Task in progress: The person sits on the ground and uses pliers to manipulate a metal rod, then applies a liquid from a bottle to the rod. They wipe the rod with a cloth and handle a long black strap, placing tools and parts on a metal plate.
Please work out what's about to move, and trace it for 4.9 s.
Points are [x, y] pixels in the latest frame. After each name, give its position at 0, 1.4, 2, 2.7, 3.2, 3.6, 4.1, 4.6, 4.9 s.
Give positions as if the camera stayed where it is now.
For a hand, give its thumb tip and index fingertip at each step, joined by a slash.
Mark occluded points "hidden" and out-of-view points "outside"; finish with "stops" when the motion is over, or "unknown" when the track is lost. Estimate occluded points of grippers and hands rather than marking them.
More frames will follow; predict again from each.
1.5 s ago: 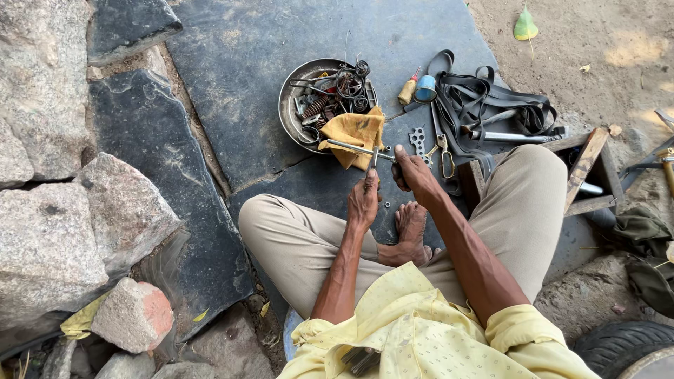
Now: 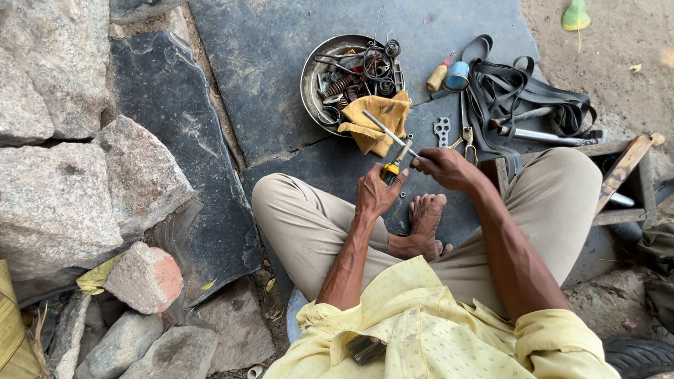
yellow-handled pliers: [394, 166] [368, 155] [373, 154] [381, 155] [381, 154] [382, 154] [383, 155] [388, 157] [389, 156]
threaded metal rod: [392, 136] [354, 135] [361, 134] [366, 131] [367, 131] [368, 132] [368, 133] [374, 136] [375, 133]
flat multi-hole wrench: [442, 133] [442, 133] [438, 144] [413, 152] [406, 168] [405, 169] [401, 169] [409, 169] [413, 169]
small steel nut: hidden [388, 138] [393, 139] [406, 142] [408, 142] [408, 142] [408, 143] [414, 146] [414, 148]
left hand: [407, 173]/[389, 177] [383, 162]/[383, 171] [387, 160]/[388, 170] [386, 158]/[387, 165] [389, 159]/[386, 162] [389, 161]/[385, 163] [390, 162]/[385, 163] [390, 165]/[389, 164] [387, 162]/[391, 168]
right hand: [415, 160]/[414, 165] [429, 168]/[427, 159] [446, 162]/[457, 152] [434, 155]/[437, 147] [415, 168]/[409, 176] [416, 166]/[403, 176] [410, 168]/[397, 175] [416, 166]/[407, 181] [407, 173]/[410, 182]

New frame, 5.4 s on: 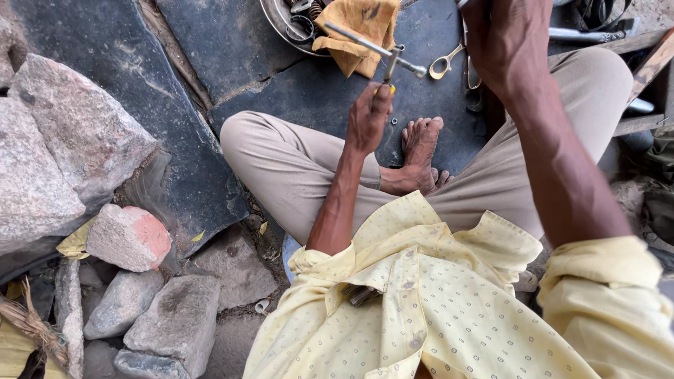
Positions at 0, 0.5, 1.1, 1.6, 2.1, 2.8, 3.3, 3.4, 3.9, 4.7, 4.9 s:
yellow-handled pliers: [388, 80] [390, 95] [387, 95] [391, 106] [386, 103] [388, 102] [407, 117] [405, 122] [391, 103] [398, 110] [395, 110]
threaded metal rod: [374, 48] [374, 58] [374, 59] [381, 69] [374, 68] [377, 67] [415, 76] [408, 71] [381, 67] [396, 74] [389, 72]
flat multi-hole wrench: [467, 37] [435, 86] [429, 86] [424, 106] [431, 111] [430, 98] [447, 78] [454, 83] [437, 119] [453, 76] [449, 88]
small steel nut: [419, 72] [419, 85] [415, 88] [416, 92] [417, 96] [420, 96] [444, 118] [442, 114] [426, 96] [435, 108] [432, 105]
left hand: [386, 93]/[389, 105] [377, 99]/[397, 102] [388, 107]/[400, 109] [398, 119]/[392, 118] [399, 114]/[399, 111] [401, 116]/[402, 113] [409, 128]/[404, 116] [411, 126]/[405, 115] [401, 115]/[398, 109] [402, 123]/[396, 115] [400, 119]/[397, 115]
right hand: [465, 8]/outside [423, 104]/[434, 96] [412, 113]/[421, 114] [452, 87]/[431, 79] [415, 128]/[416, 130] [410, 120]/[415, 124] [443, 82]/[438, 79] [434, 89]/[444, 79] [419, 127]/[414, 135] [449, 78]/[447, 74] [437, 75]/[450, 66]

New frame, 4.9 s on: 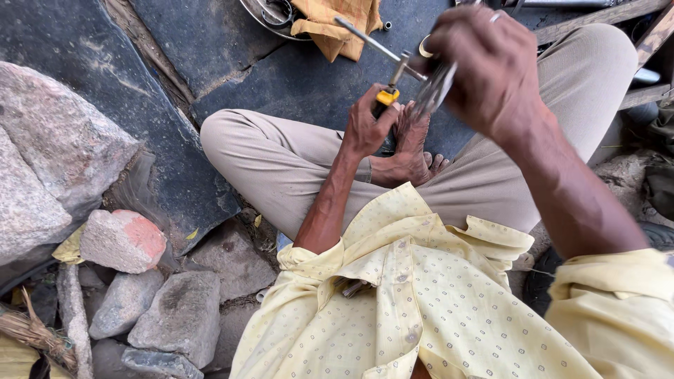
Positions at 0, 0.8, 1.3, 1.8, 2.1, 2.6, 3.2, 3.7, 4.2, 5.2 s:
yellow-handled pliers: [390, 92] [381, 81] [384, 85] [367, 69] [369, 76] [369, 82] [362, 76] [363, 76] [361, 75] [322, 72]
threaded metal rod: [381, 49] [367, 44] [372, 46] [352, 34] [351, 40] [350, 51] [342, 46] [344, 45] [343, 45] [292, 53]
flat multi-hole wrench: [438, 86] [417, 110] [452, 52] [399, 67] [409, 59] stops
small steel nut: [429, 85] [416, 70] [420, 76] [404, 50] [408, 56] [411, 65] [407, 55] [409, 58] [411, 56] [407, 36]
left hand: [395, 102]/[391, 97] [394, 94]/[394, 93] [394, 99]/[390, 95] [378, 82]/[367, 78] [380, 82]/[368, 73] [383, 82]/[371, 71] [377, 79]/[366, 70] [377, 79]/[366, 70] [377, 78]/[365, 70] [334, 68]/[344, 75]
right hand: [431, 57]/[446, 46] [401, 110]/[402, 125] [450, 55]/[445, 51] [403, 68]/[408, 61] [430, 17]/[420, 34] [427, 44]/[414, 78] [416, 53]/[406, 53] [421, 39]/[409, 61] [416, 65]/[414, 39] unknown

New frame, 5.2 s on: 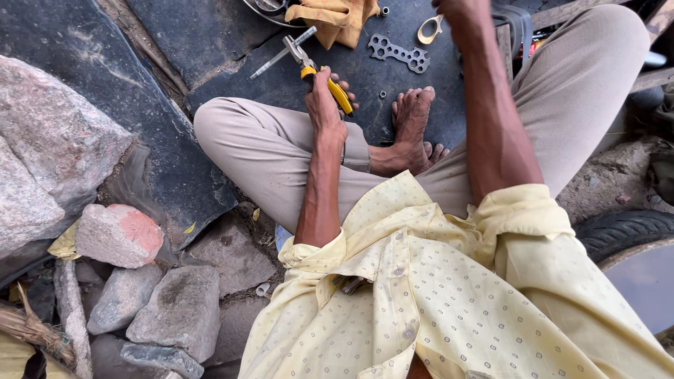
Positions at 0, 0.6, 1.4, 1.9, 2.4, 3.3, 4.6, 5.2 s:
yellow-handled pliers: [314, 72] [330, 71] [357, 76] [350, 90] [340, 124] stops
threaded metal rod: [283, 53] [305, 47] [364, 35] [409, 99] [361, 157] [357, 163] stops
left hand: [325, 67]/[336, 75] [344, 72]/[350, 81] [367, 91]/[357, 87] [330, 99]/[345, 91] [298, 174]/[305, 164] [294, 181]/[301, 172] [306, 182]/[302, 171] [306, 182]/[301, 172]

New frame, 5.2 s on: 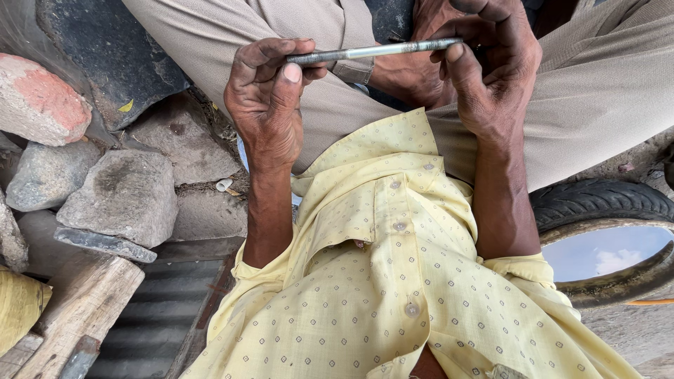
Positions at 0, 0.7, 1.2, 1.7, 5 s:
threaded metal rod: [375, 51] [372, 50] [379, 47] [472, 19] [387, 16]
left hand: [294, 68]/[288, 47] [292, 68]/[283, 47] [339, 38]/[324, 7] [379, 56]/[387, 43] unknown
right hand: [453, 44]/[465, 5] [454, 42]/[469, 2] [395, 61]/[400, 31] [463, 30]/[456, 15] [383, 73]/[390, 50]

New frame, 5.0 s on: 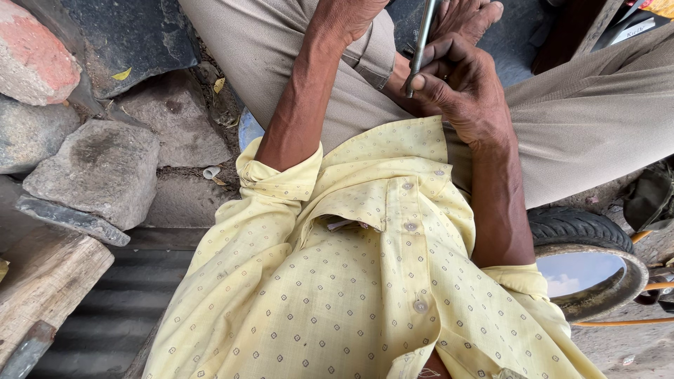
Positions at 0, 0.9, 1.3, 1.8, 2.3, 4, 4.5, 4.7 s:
threaded metal rod: [423, 34] [425, 27] [397, 14] outside outside outside outside outside
right hand: [412, 84]/[420, 65] [406, 92]/[416, 70] [428, 71]/[458, 33] outside outside outside outside unknown

